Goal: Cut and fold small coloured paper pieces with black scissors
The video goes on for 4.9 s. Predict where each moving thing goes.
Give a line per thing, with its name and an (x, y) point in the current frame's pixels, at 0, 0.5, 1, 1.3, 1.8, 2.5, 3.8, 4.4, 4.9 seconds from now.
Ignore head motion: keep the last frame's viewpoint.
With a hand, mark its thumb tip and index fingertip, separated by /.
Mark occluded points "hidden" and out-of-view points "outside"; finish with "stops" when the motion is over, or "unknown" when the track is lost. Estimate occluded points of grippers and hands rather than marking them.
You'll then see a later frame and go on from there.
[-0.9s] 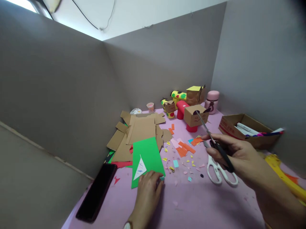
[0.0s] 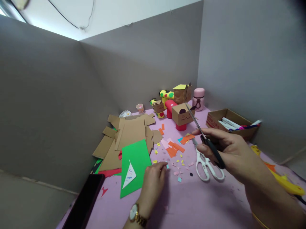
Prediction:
black scissors: (207, 143) (204, 147) (205, 145) (205, 145) (200, 145) (204, 145) (180, 154) hidden hidden
light blue paper square: (168, 165) (168, 165) (168, 165) (168, 165) (168, 165) (168, 165) (162, 154) (155, 156) (166, 161)
left hand: (166, 168)/(170, 168) (165, 211)/(169, 214) (183, 171)/(187, 173) (183, 165)/(188, 164) (173, 165)/(176, 165) (155, 155)/(159, 155) (164, 156)/(159, 146) (155, 155)/(150, 160) (170, 164)/(162, 168)
right hand: (193, 147)/(191, 136) (190, 150)/(187, 139) (192, 148)/(187, 135) (191, 147)/(187, 135) (188, 148)/(184, 139) (191, 149)/(188, 135) (173, 159)/(168, 146) unknown

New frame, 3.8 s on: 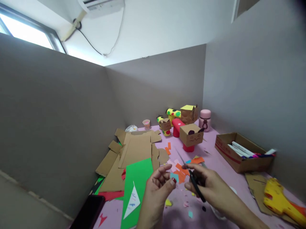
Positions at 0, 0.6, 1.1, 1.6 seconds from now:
light blue paper square: (175, 178) (169, 180) (180, 187) (181, 187)
left hand: (177, 180)/(170, 168) (170, 179)/(164, 184) (186, 191)/(175, 195) (181, 185)/(177, 186)

